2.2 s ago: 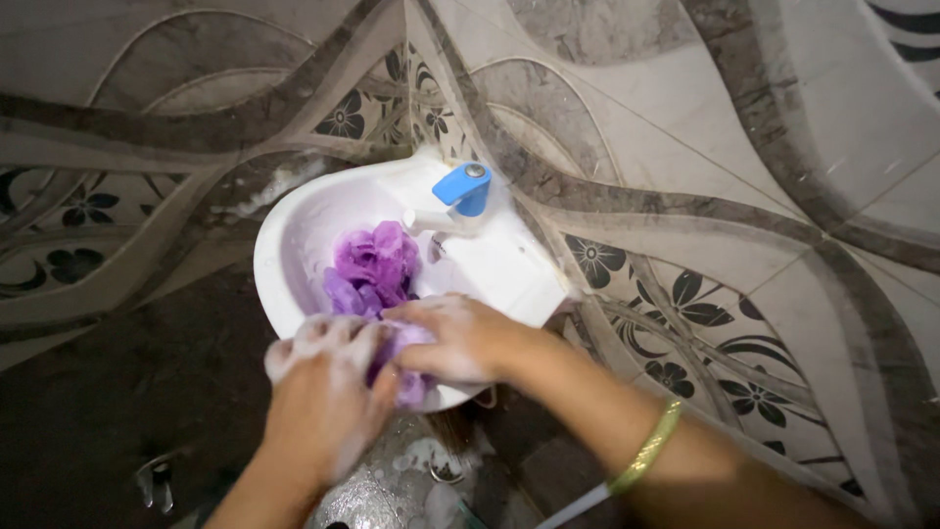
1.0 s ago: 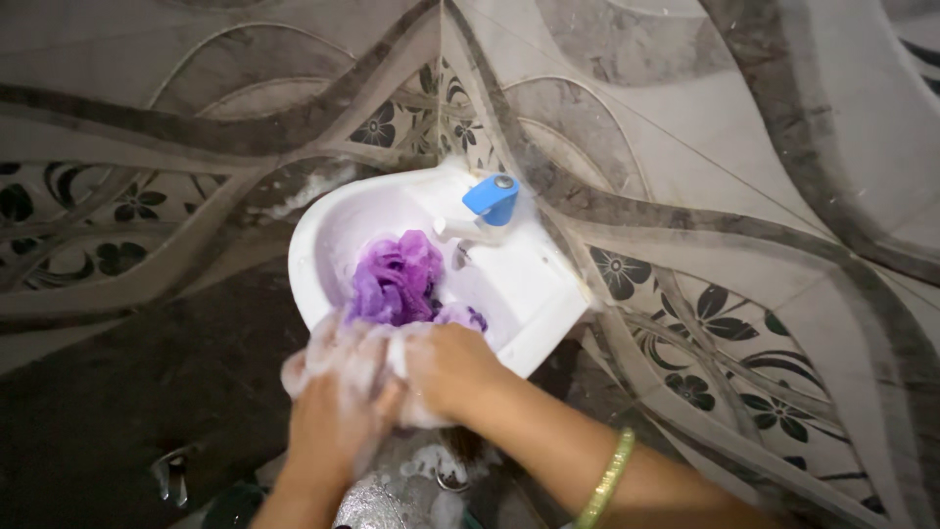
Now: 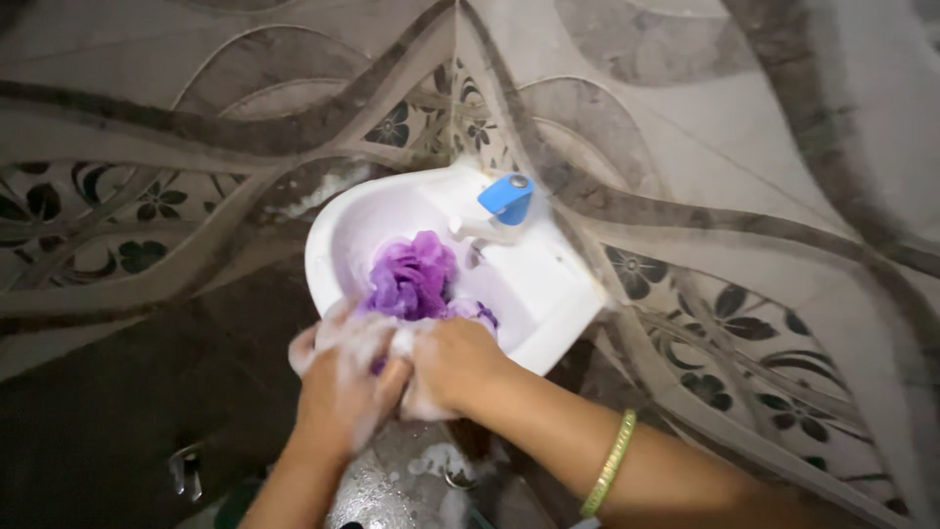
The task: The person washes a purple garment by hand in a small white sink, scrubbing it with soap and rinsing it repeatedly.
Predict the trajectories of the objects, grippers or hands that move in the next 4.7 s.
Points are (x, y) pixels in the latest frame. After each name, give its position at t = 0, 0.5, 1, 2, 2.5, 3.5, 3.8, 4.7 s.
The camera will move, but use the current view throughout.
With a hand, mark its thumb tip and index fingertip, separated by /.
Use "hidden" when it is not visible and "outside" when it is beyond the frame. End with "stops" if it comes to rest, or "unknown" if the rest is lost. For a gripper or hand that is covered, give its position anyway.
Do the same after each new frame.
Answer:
purple mesh cloth: (405, 297) (382, 245) (386, 250) (484, 299) (478, 287) (463, 288) (477, 279) (475, 290)
left hand: (401, 357)/(394, 326) (332, 250)/(345, 237) (334, 257)/(337, 240) (503, 324)/(481, 276) (544, 343)/(532, 306) (531, 342)/(523, 344) (513, 368)/(511, 338) (518, 362)/(525, 327)
right hand: (410, 397)/(405, 359) (298, 319)/(337, 263) (312, 321)/(323, 271) (521, 296)/(499, 246) (558, 311)/(530, 271) (545, 307)/(531, 274) (529, 337)/(508, 304) (541, 332)/(523, 308)

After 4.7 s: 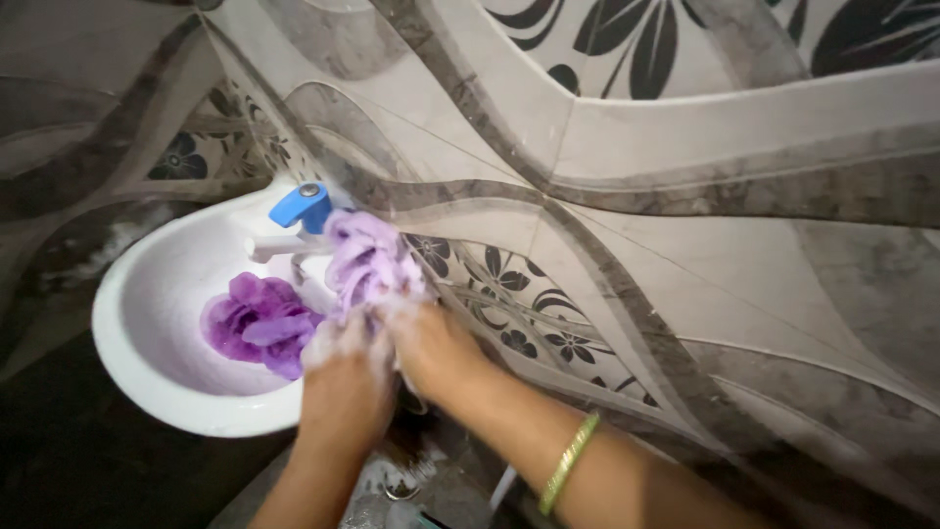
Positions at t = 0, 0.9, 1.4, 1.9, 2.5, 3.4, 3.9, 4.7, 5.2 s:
purple mesh cloth: (320, 309) (312, 309) (286, 332) (281, 330) (275, 335) (288, 327) (265, 336) (272, 335) (257, 333)
left hand: (382, 364)/(383, 330) (397, 345)/(387, 307) (312, 441)/(303, 394) (365, 380)/(347, 348) (329, 430)/(308, 379) (386, 349)/(369, 328) (298, 427)/(274, 370) (378, 374)/(361, 346) (290, 437)/(265, 379)
right hand: (391, 330)/(371, 313) (413, 325)/(379, 293) (315, 410)/(299, 382) (369, 373)/(336, 337) (332, 406)/(309, 372) (388, 348)/(360, 306) (287, 424)/(282, 372) (391, 369)/(355, 323) (258, 457)/(275, 376)

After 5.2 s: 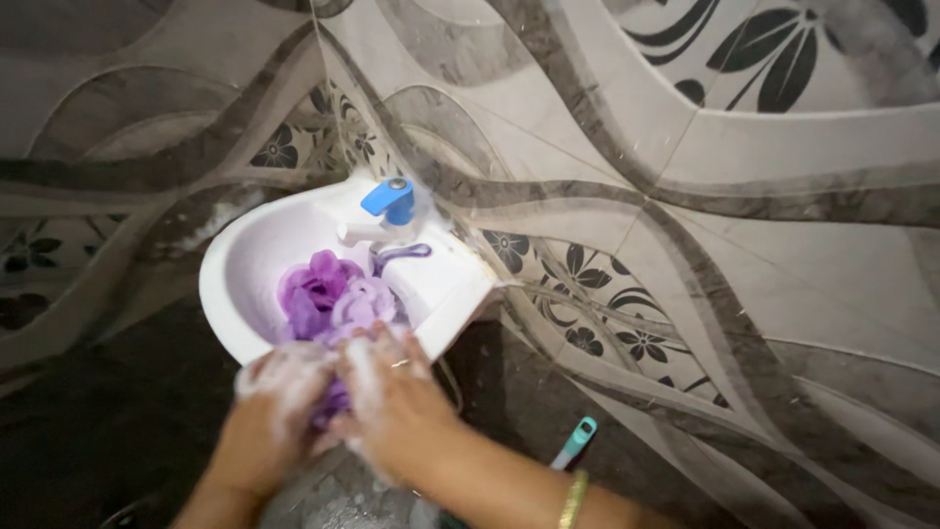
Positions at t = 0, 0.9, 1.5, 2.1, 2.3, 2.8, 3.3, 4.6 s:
purple mesh cloth: (335, 312) (373, 295) (385, 306) (375, 289) (359, 294) (362, 308) (354, 297) (305, 302)
left hand: (357, 412)/(339, 355) (474, 346)/(450, 300) (434, 349)/(389, 286) (456, 277)/(445, 231) (434, 287)/(427, 245) (438, 275)/(437, 267) (427, 262)/(426, 251) (330, 351)/(323, 335)
right hand: (328, 427)/(346, 354) (459, 298)/(462, 278) (413, 296)/(399, 268) (470, 290)/(461, 276) (449, 293)/(441, 275) (459, 312)/(448, 306) (446, 291)/(443, 283) (353, 378)/(339, 378)

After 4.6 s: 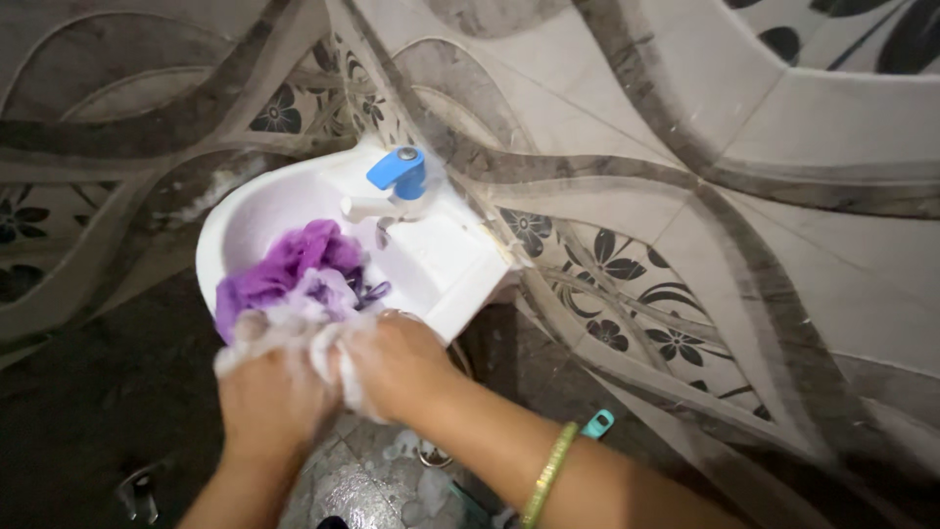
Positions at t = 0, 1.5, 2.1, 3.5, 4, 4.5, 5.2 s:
purple mesh cloth: (301, 287) (358, 297) (316, 259) (355, 289) (366, 297) (322, 254) (382, 330)
left hand: (329, 340)/(322, 322) (389, 328)/(369, 313) (350, 328)/(343, 291) (360, 349)/(357, 340) (360, 353)/(364, 348) (349, 285)/(349, 238) (365, 346)/(381, 351)
right hand: (353, 370)/(338, 370) (391, 290)/(377, 278) (389, 317)/(361, 266) (380, 349)/(375, 310) (391, 350)/(392, 323) (356, 285)/(337, 254) (399, 330)/(405, 326)

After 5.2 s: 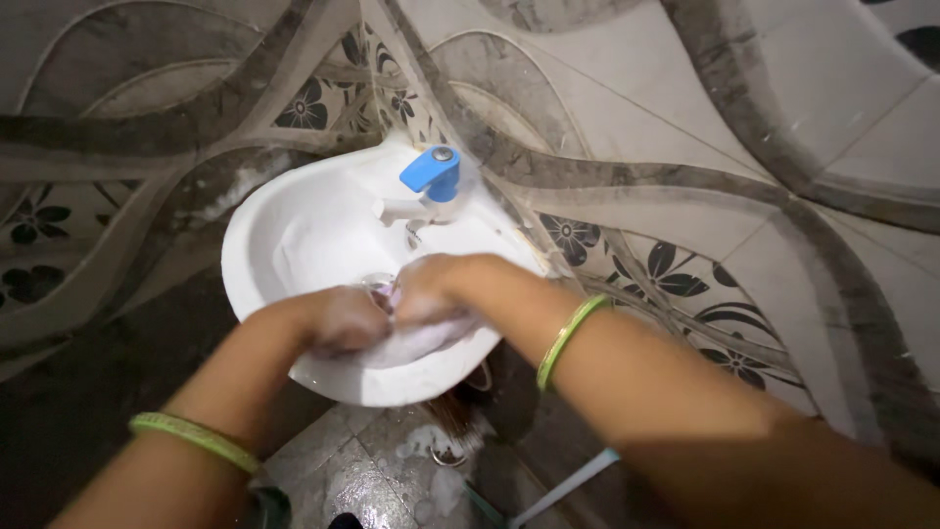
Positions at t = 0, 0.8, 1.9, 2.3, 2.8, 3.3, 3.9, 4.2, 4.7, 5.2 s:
purple mesh cloth: (389, 323) (333, 229) (389, 329) (411, 302) (414, 242) (438, 260) (341, 316) (284, 285) (309, 306) (420, 303)
left hand: (371, 339)/(387, 344) (355, 301)/(345, 268) (373, 336)/(368, 323) (473, 351)/(419, 325) (487, 318)/(431, 280) (457, 315)/(449, 301) (351, 388)/(351, 329) (276, 368)/(281, 306) (338, 390)/(319, 304) (478, 376)/(439, 333)
right hand: (409, 325)/(414, 319) (381, 289)/(363, 254) (391, 319)/(385, 303) (452, 314)/(411, 272) (459, 256)/(428, 226) (470, 292)/(459, 243) (344, 372)/(360, 330) (265, 332)/(291, 290) (312, 365)/(330, 309) (467, 366)/(429, 301)

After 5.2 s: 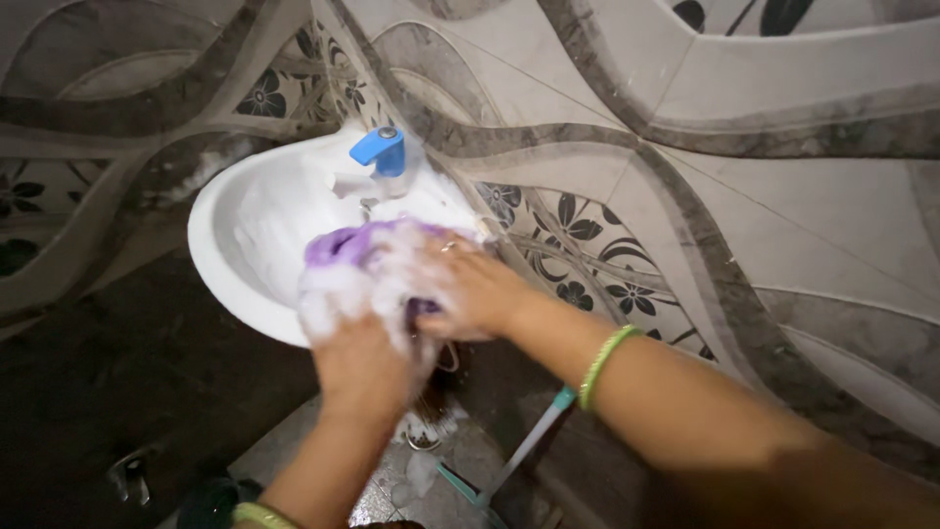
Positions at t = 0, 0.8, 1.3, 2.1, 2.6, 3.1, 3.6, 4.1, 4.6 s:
purple mesh cloth: (374, 272) (391, 232) (394, 238) (257, 218) (349, 169) (356, 202) (332, 175) (397, 237) (404, 249)
left hand: (429, 333)/(395, 299) (458, 279)/(415, 272) (446, 291)/(410, 250) (270, 227)/(261, 168) (383, 183)/(355, 121) (380, 188)/(332, 150) (353, 201)/(303, 155) (470, 283)/(426, 209) (470, 287)/(437, 226)
right hand: (420, 325)/(383, 269) (424, 247)/(409, 211) (411, 257)/(416, 234) (239, 192)/(265, 163) (355, 157)/(359, 116) (342, 155)/(348, 157) (313, 178)/(304, 155) (432, 246)/(414, 199) (456, 268)/(449, 219)

